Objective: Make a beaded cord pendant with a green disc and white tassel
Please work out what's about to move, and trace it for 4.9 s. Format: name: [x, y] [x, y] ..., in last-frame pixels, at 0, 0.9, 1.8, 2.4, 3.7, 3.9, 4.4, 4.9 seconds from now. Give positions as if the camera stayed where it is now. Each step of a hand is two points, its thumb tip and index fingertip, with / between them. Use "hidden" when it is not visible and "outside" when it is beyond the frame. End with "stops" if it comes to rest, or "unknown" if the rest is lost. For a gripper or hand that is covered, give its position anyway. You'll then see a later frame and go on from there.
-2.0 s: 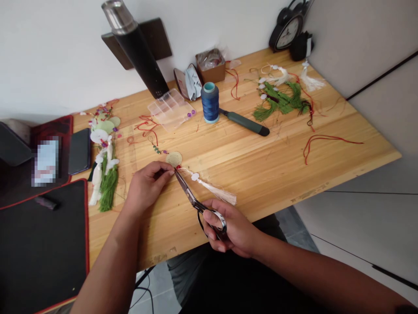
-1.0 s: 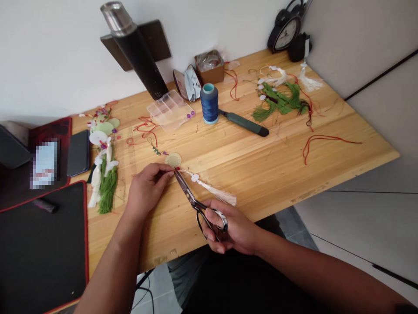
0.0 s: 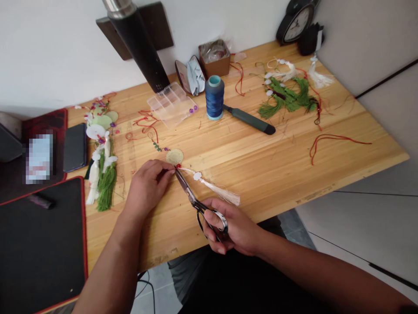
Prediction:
metal scissors with black handles: [194, 201] [195, 203] [193, 219] [228, 196] [220, 185] [213, 197] [205, 204] [204, 203]
left hand: [174, 170]/[175, 170] [174, 170]/[174, 171] [151, 172]/[150, 174] [164, 172]/[168, 169] [157, 195]/[164, 187] [167, 182]/[166, 176] [167, 171]/[171, 175] [162, 179]/[162, 179]
right hand: [203, 208]/[199, 211] [201, 211]/[202, 213] [207, 241]/[202, 227] [256, 213]/[234, 210] [233, 196]/[224, 197] [230, 214]/[222, 207] [217, 225]/[215, 214] [214, 222]/[213, 212]

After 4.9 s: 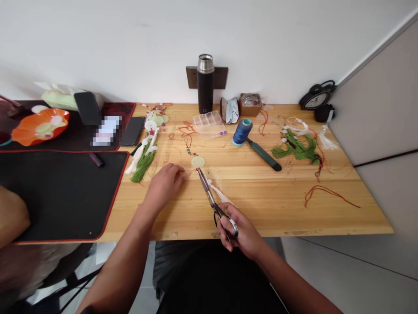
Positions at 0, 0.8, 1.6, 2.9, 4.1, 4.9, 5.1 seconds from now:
left hand: [183, 175]/[182, 175] [186, 172]/[187, 174] [189, 171]/[191, 174] stops
right hand: [218, 215]/[215, 213] [219, 213]/[215, 213] [212, 215]/[213, 213] [205, 215]/[209, 210] stops

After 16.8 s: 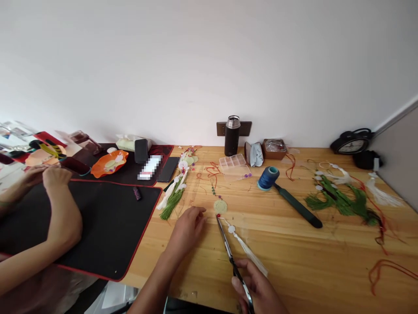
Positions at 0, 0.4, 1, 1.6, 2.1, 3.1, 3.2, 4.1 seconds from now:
black smartphone: [168, 169] [168, 169] [168, 169] [168, 169] [168, 169] [176, 167] [173, 166] [199, 222]
left hand: [202, 215]/[204, 211] [171, 175]/[165, 170] [175, 169]/[166, 166] [177, 170]/[166, 166] [176, 171]/[166, 166] [178, 168]/[166, 164] [177, 168]/[164, 165] [199, 225]/[187, 209]

